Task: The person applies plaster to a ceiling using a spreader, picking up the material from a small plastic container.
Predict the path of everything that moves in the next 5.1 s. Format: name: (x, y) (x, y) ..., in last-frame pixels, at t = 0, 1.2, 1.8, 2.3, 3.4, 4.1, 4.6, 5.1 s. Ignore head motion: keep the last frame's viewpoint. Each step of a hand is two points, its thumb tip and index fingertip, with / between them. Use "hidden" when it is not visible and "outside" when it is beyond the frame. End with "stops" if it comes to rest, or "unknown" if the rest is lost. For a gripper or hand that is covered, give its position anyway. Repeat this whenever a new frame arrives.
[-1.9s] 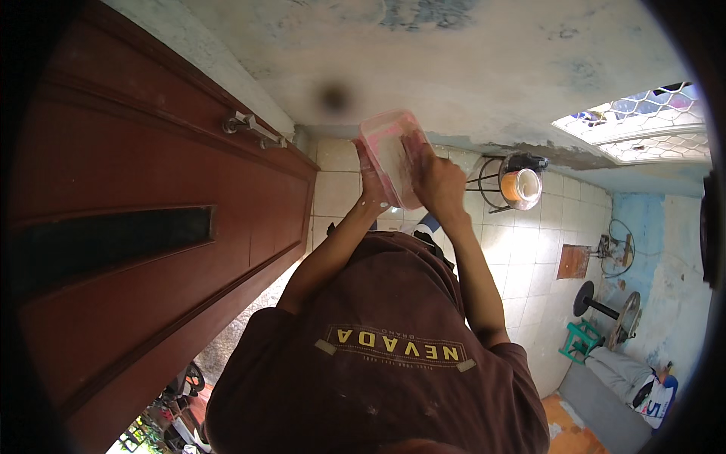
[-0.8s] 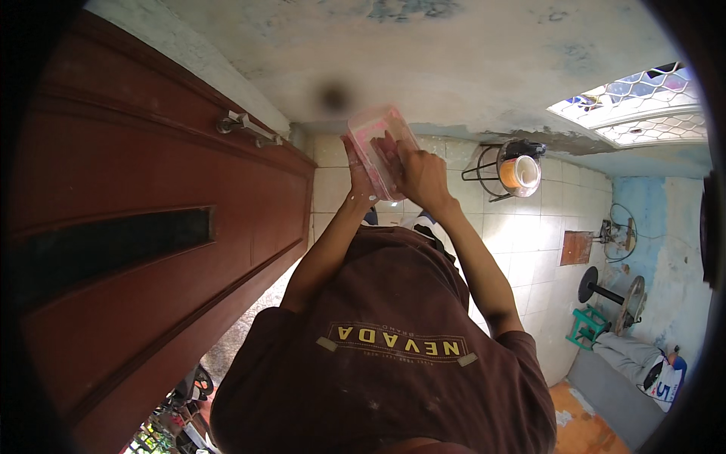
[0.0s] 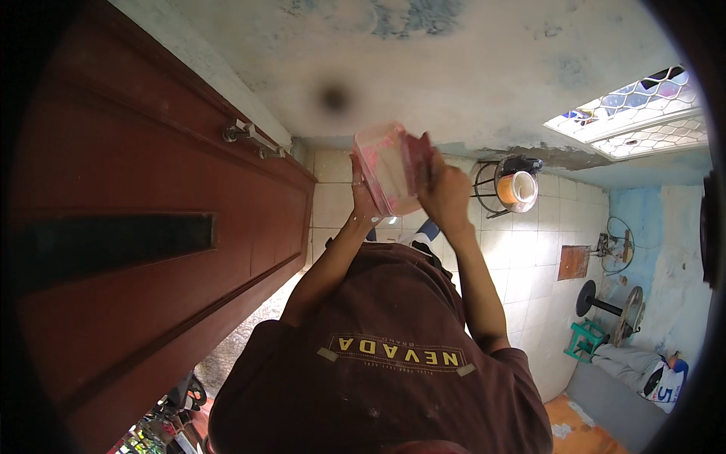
pink plastic container: (388, 170) (388, 171) (421, 153) (469, 142) (510, 154) (511, 168) (487, 161) (431, 168)
red plaster spreader: (417, 159) (402, 169) (457, 135) (527, 134) (529, 150) (537, 169) (543, 154) (493, 139)
left hand: (348, 154)/(390, 141) (349, 166)/(387, 146) (387, 142)/(420, 127) (440, 127)/(463, 121) (494, 143)/(506, 134) (495, 148)/(509, 149) (472, 160)/(483, 150) (421, 178)/(427, 161)
right hand: (413, 164)/(421, 158) (405, 166)/(412, 163) (460, 145)/(462, 140) (530, 137)/(516, 131) (533, 153)/(537, 146) (543, 165)/(538, 160) (555, 159)/(544, 148) (505, 151)/(496, 138)

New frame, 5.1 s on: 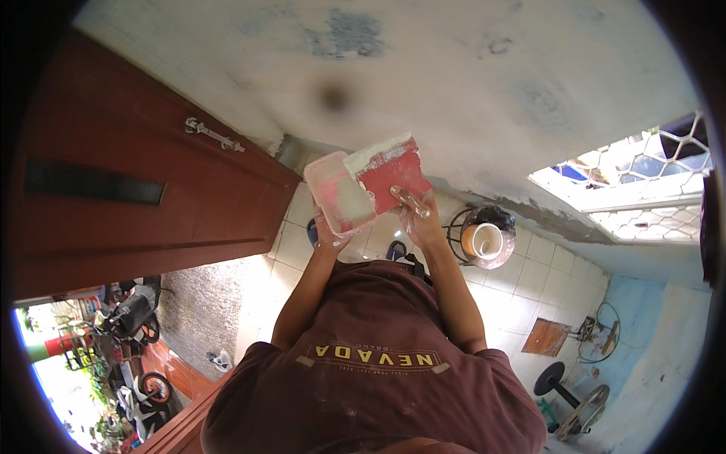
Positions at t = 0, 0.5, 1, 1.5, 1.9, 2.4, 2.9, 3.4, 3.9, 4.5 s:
pink plastic container: (341, 193) (266, 168) (250, 153) (256, 144) (256, 143) (262, 136) (282, 134) (287, 137) (299, 139) (289, 141)
red plaster spreader: (388, 174) (311, 110) (356, 56) (322, 86) (359, 18) (355, 106) (411, 25) (367, 99) (399, 63) (336, 31)
left hand: (324, 200)/(343, 185) (243, 170)/(265, 157) (230, 151)/(249, 144) (235, 135)/(257, 133) (235, 134)/(258, 131) (241, 127)/(265, 124) (259, 128)/(281, 124) (263, 136)/(285, 129) (275, 135)/(298, 128) (265, 135)/(288, 131)
right hand: (397, 190)/(397, 174) (320, 114)/(315, 110) (367, 50)/(356, 47) (333, 83)/(320, 80) (371, 19)/(361, 11) (365, 100)/(356, 99) (424, 41)/(415, 32) (378, 94)/(368, 91) (415, 65)/(406, 56) (336, 23)/(341, 30)

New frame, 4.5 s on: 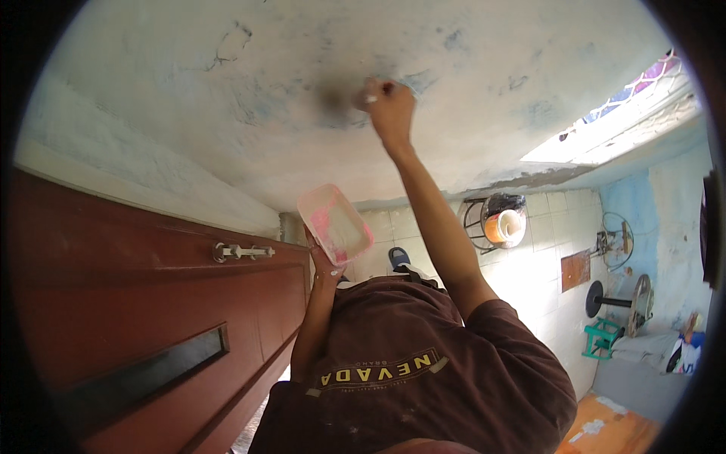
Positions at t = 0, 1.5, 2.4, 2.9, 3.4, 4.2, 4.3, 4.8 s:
pink plastic container: (335, 224) (300, 237) (298, 237) (306, 239) (300, 236) (315, 233) (313, 232) (293, 247)
red plaster spreader: (369, 94) (377, 79) (326, 160) (495, 94) (333, 128) (484, 106) (432, 105) (413, 167)
left hand: (306, 226)/(326, 213) (277, 234)/(300, 225) (273, 239)/(295, 227) (283, 237)/(308, 227) (281, 241)/(301, 227) (293, 239)/(313, 221) (289, 240)/(308, 224) (275, 257)/(290, 244)
right hand: (370, 85)/(371, 92) (356, 97)/(372, 83) (327, 162)/(321, 153) (502, 102)/(505, 101) (333, 143)/(334, 130) (475, 121)/(477, 116) (419, 123)/(427, 113) (406, 168)/(413, 170)

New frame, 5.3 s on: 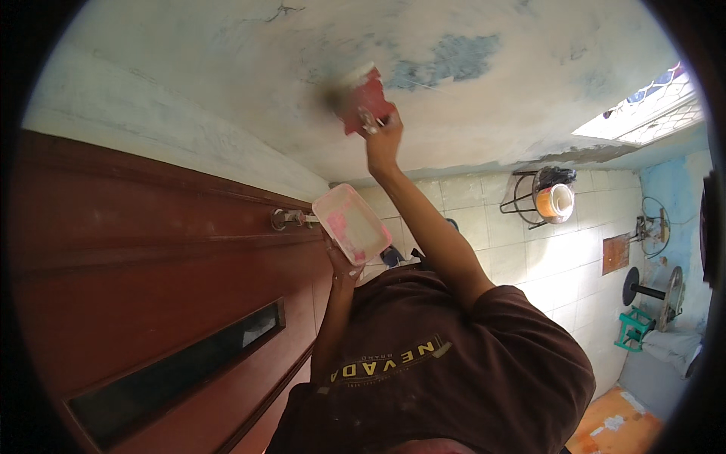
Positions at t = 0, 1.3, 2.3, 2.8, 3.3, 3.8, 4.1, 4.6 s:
pink plastic container: (352, 225) (429, 189) (493, 166) (497, 174) (486, 184) (492, 188) (478, 196) (442, 219)
red plaster spreader: (360, 100) (440, 187) (518, 152) (526, 158) (512, 180) (503, 185) (514, 188) (490, 167)
left hand: (323, 228)/(342, 214) (394, 182)/(427, 166) (465, 165)/(482, 141) (474, 170)/(491, 147) (469, 183)/(475, 163) (470, 189)/(479, 168) (453, 193)/(472, 175) (419, 234)/(436, 205)
right hand: (368, 111)/(375, 109) (447, 184)/(452, 181) (524, 159)/(525, 152) (533, 163)/(534, 160) (524, 183)/(521, 172) (510, 189)/(510, 178) (521, 182)/(517, 183) (504, 163)/(494, 162)

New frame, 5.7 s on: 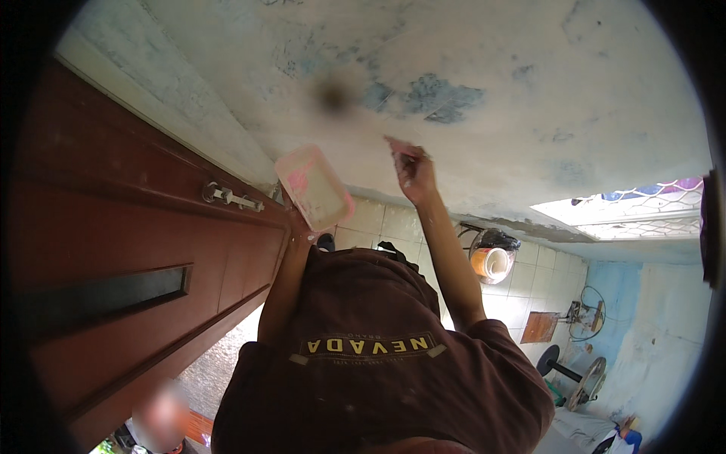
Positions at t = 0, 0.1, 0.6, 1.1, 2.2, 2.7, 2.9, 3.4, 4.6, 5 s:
pink plastic container: (314, 188) (311, 187) (299, 190) (296, 189) hidden hidden hidden (337, 210) (375, 231) (364, 245)
red plaster spreader: (404, 148) (385, 156) (425, 86) (403, 169) (429, 181) (421, 173) (431, 159) (523, 97) (505, 160) (450, 187)
left hand: (285, 190)/(309, 175) (282, 187)/(307, 172) (271, 185)/(299, 174) (268, 183)/(296, 175) unknown
right hand: (413, 145)/(400, 138) (397, 151)/(384, 149) (439, 87)/(428, 81) (414, 167)/(409, 164) (438, 175)/(431, 181) (429, 172)/(421, 171) (442, 156)/(433, 155) (540, 114)/(532, 104) (521, 165)/(514, 159) (455, 185)/(450, 186)

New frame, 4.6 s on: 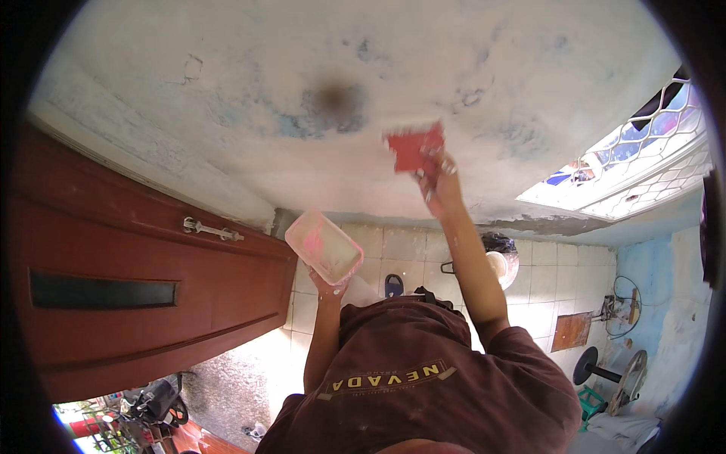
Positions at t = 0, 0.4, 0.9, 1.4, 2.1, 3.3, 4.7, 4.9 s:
pink plastic container: (324, 247) (319, 262) (302, 251) (289, 222) (255, 224) (241, 241) (240, 247) (243, 248)
red plaster spreader: (415, 148) (411, 195) (399, 141) (400, 145) (267, 109) (343, 177) (261, 158) (259, 178)
left hand: (303, 255)/(323, 237) (298, 271)/(319, 254) (285, 258)/(300, 241) (267, 222)/(289, 210) (233, 216)/(256, 207) (217, 244)/(240, 236) (223, 249)/(250, 234) (223, 252)/(253, 234)
right hand: (434, 148)/(427, 144) (415, 192)/(411, 194) (407, 149)/(407, 145) (400, 160)/(404, 157) (272, 127)/(262, 110) (339, 190)/(343, 184) (262, 158)/(267, 159) (263, 183)/(265, 182)

